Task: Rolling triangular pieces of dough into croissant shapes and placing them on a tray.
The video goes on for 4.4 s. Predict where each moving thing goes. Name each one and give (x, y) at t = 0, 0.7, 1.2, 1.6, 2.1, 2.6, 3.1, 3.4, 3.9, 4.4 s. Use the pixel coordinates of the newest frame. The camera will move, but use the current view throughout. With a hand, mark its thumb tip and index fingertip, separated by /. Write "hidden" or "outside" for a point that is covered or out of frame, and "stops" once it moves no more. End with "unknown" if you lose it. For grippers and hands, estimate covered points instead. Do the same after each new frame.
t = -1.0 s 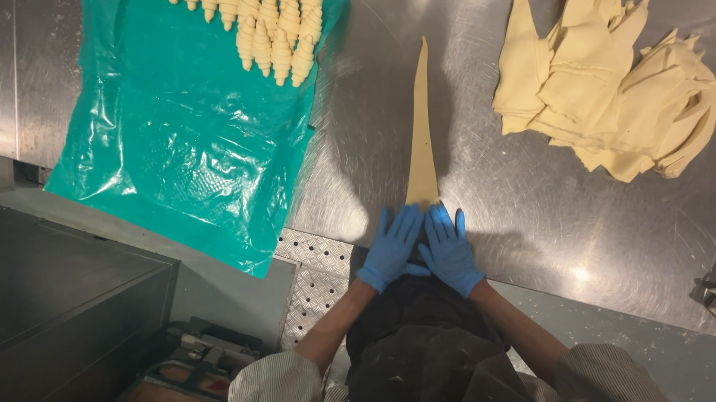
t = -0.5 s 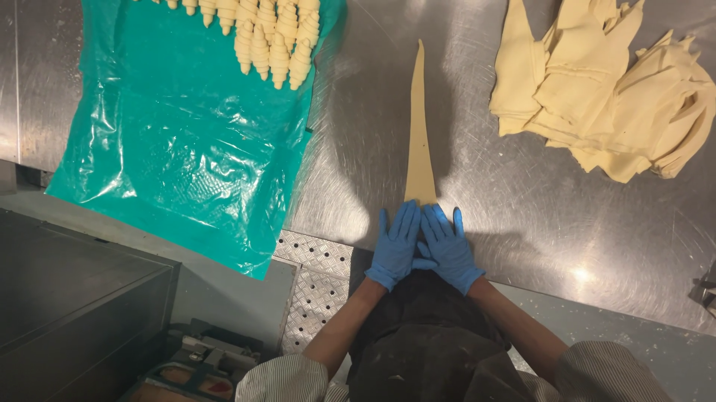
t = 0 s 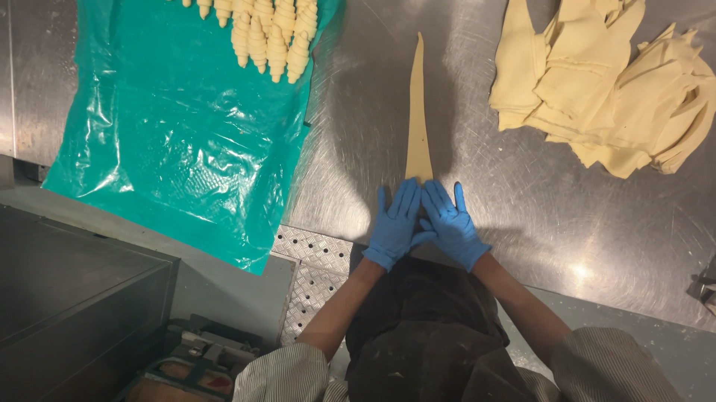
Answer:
triangular piece of croissant dough: (418, 141) (417, 146) (418, 141) (428, 145) (466, 208) (489, 218) (495, 228) (500, 232) (508, 228) (500, 219)
left hand: (436, 236)/(418, 189) (414, 197)/(415, 176) (415, 185)/(419, 157) (430, 173)/(428, 137) (449, 213)/(462, 191) (476, 228)/(486, 202) (486, 236)/(498, 212) (494, 240)/(506, 215) (498, 236)/(509, 214) (495, 231)/(507, 207)
right hand: (422, 222)/(424, 192) (427, 198)/(429, 186) (428, 184)/(431, 166) (430, 178)/(456, 126) (479, 221)/(469, 160) (508, 234)/(505, 181) (507, 240)/(508, 192) (515, 241)/(514, 193) (522, 239)/(522, 194) (526, 231)/(523, 190)

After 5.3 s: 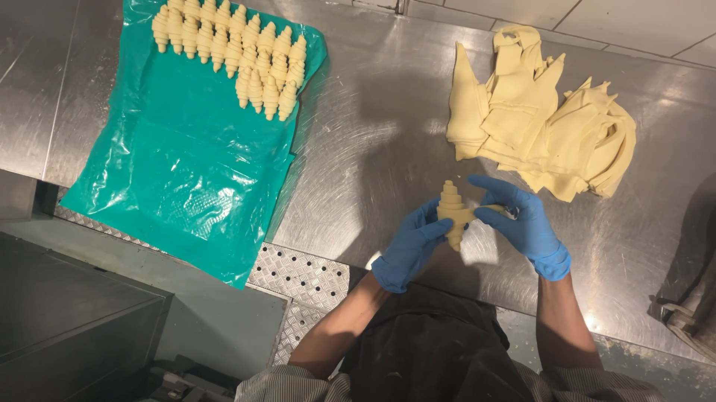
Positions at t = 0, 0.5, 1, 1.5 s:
triangular piece of croissant dough: (453, 213) (449, 207) (435, 187) (366, 157)
left hand: (447, 221)/(456, 199) (441, 211)/(451, 192) (424, 192)/(438, 173) (353, 160)/(362, 146)
right hand: (476, 216)/(472, 180) (469, 208)/(466, 174) (452, 177)/(443, 152) (389, 147)/(386, 114)

